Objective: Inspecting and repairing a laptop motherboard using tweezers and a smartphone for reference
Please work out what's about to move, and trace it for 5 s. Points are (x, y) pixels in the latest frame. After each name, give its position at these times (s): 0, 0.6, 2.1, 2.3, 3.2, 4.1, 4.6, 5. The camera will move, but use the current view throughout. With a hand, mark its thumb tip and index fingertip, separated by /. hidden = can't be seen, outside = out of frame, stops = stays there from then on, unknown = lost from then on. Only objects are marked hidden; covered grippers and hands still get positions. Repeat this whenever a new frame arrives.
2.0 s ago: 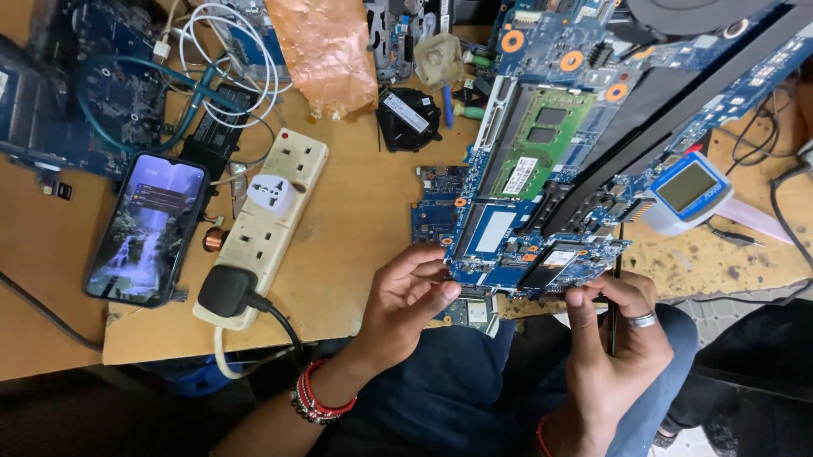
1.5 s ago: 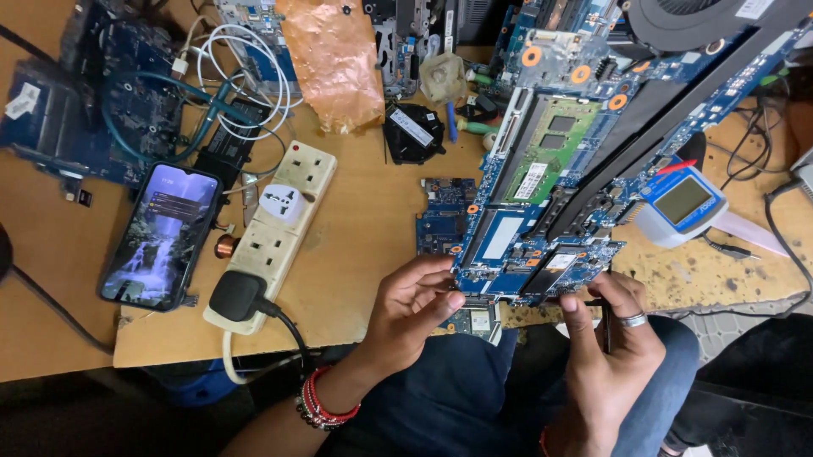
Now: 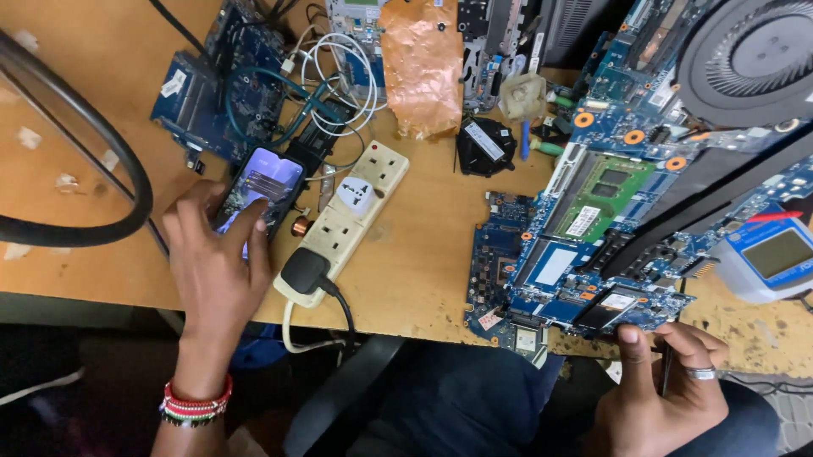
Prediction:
large blue laptop motherboard with fan and green RAM: (667, 171) (681, 167) (670, 167) (676, 169) (689, 186) (666, 163) (630, 134) (661, 146)
black tweezers: (666, 368) (672, 366) (672, 365) (675, 354) (688, 372) (716, 333) (707, 334) (707, 332)
left hand: (252, 215)/(260, 202) (254, 218)/(268, 195) (227, 237)/(240, 222) (221, 284)/(233, 260) (538, 338)/(524, 248) (510, 300)/(518, 274) (507, 294)/(509, 247) (518, 306)/(531, 284)
right hand: (626, 321)/(658, 328) (635, 322)/(661, 328) (632, 319)/(661, 327) (634, 320)/(656, 326) (660, 321)/(680, 332) (676, 320)/(697, 316) (664, 318)/(687, 315) (663, 315)/(667, 326)

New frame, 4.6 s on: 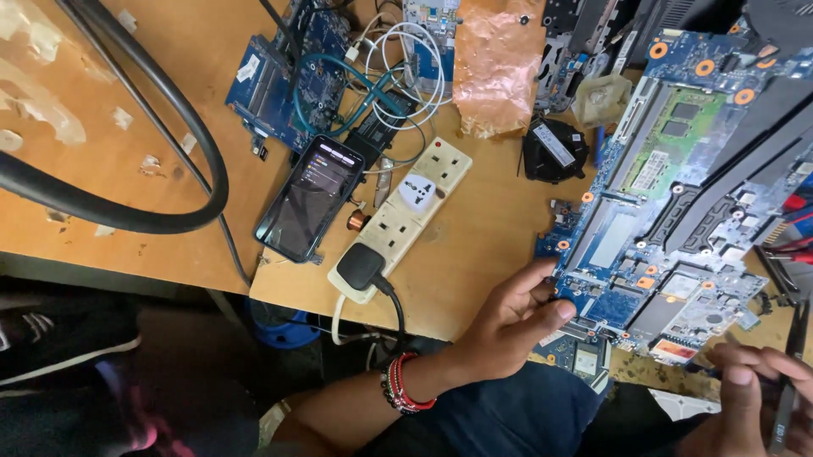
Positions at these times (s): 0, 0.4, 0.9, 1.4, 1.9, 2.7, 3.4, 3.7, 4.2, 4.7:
large blue laptop motherboard with fan and green RAM: (724, 146) (767, 164) (727, 155) (750, 189) (772, 195) (709, 141) (670, 122) (669, 123) (709, 144) outside
black tweezers: (790, 374) (789, 372) (774, 377) (773, 370) (765, 376) (793, 385) outside (777, 378) (773, 373) outside
left hand: (562, 307)/(563, 256) (576, 322)/(590, 300) (558, 305)/(576, 284) (561, 309)/(533, 323) (568, 316)/(578, 318) (554, 303)/(559, 299) (537, 300)/(523, 295) (535, 302)/(530, 286) (572, 328)/(581, 314) (615, 392)/(635, 299)
right hand: (738, 352)/(765, 351) (736, 347)/(739, 359) (725, 354)/(744, 360) (729, 350)/(740, 351) (720, 350)/(731, 351) (770, 385)/(793, 355) (757, 373)/(787, 383) (704, 356)/(754, 367) (671, 371)/(755, 360) (733, 371)/outside

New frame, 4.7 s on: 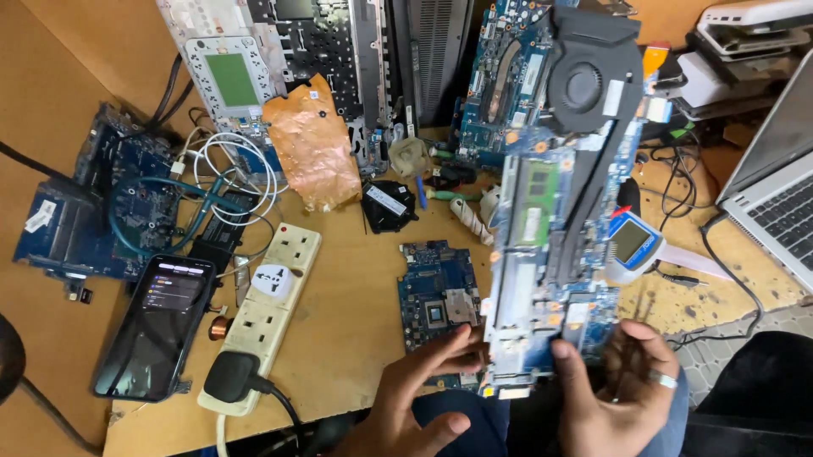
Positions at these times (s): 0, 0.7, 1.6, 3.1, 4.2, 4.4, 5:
large blue laptop motherboard with fan and green RAM: (569, 203) (614, 67) (518, 34) (511, 64) (501, 120) stops
black tweezers: (631, 343) hidden (575, 106) (568, 123) (456, 277) (457, 268) (460, 269)
left hand: (459, 409)/(461, 320) (428, 349)/(434, 316) (436, 347)/(449, 327) (424, 342)/(440, 323) (373, 328)/(386, 315) stops
right hand: (558, 343)/(627, 329) (617, 190)/(686, 157) (536, 99)/(569, 111) (542, 124)/(568, 86) (457, 285)/(434, 288) (457, 281)/(436, 283) (458, 282)/(439, 283)

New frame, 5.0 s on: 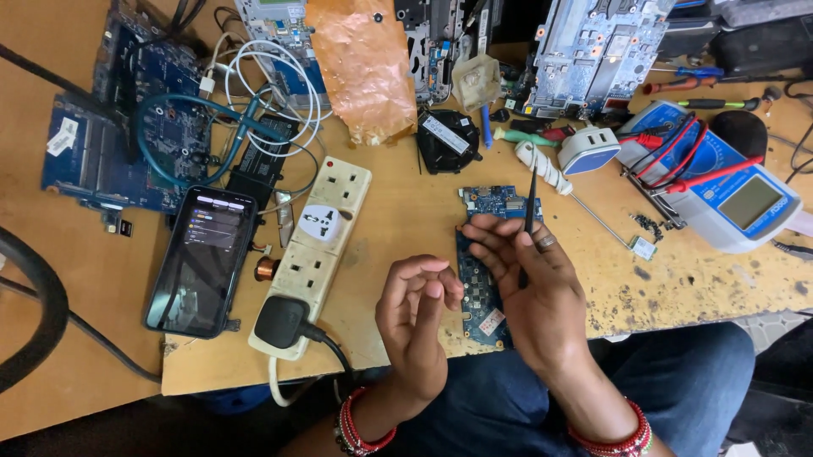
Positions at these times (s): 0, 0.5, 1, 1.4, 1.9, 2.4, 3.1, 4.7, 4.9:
small blue motherboard with white sticker: (483, 273) (483, 273) (483, 273) (483, 273) (537, 275) (518, 285) (508, 280) (561, 315) (565, 310)
black tweezers: (530, 218) (602, 240) (626, 368) (586, 358) (651, 365) (620, 396) (624, 299) (576, 238) (576, 238)
left hand: (434, 282)/(448, 267) (457, 283)/(451, 251) (499, 293)/(475, 238) (495, 290)/(472, 237) (452, 296)/(445, 241) (454, 301)/(531, 281) (428, 324)/(554, 278) (505, 371)/(583, 309) (518, 383)/(569, 307)
right hand: (525, 234)/(502, 233) (591, 257)/(563, 250) (581, 365)/(562, 365) (544, 358)/(544, 376) (596, 380)/(580, 373) (563, 401)/(544, 387) (626, 301)/(626, 290) unknown

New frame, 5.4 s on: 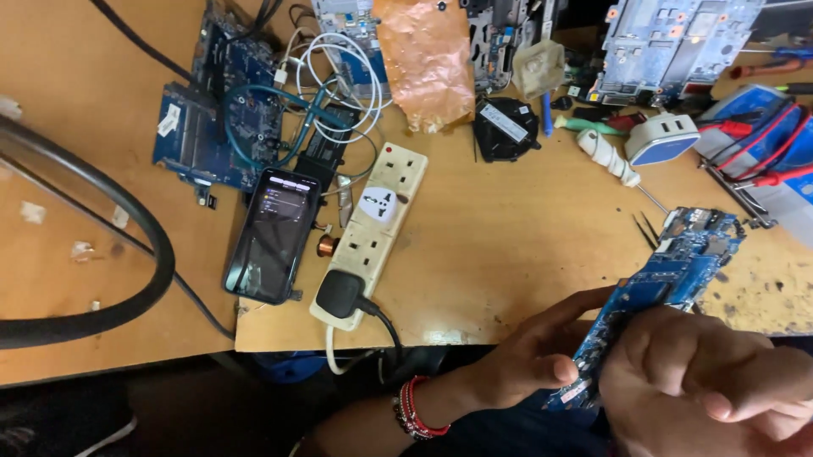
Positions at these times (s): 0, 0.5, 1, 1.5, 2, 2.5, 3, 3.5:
small blue motherboard with white sticker: (645, 294) (642, 287) (634, 288) (638, 285) (637, 284) (635, 282) (633, 284) (624, 283)
left hand: (567, 367)/(626, 291) (571, 360)/(623, 289) (565, 348)/(620, 284) (563, 347)/(616, 282) (561, 351)/(616, 284) (561, 355)/(614, 285) (559, 355)/(614, 284) (549, 343)/(607, 279)
right hand: (805, 420)/(724, 412) (748, 394)/(717, 405) (713, 377)/(724, 397) (724, 374)/(724, 398) (714, 377)/(715, 401) (716, 378)/(703, 394) (707, 370)/(708, 396) (678, 396)/(689, 410)

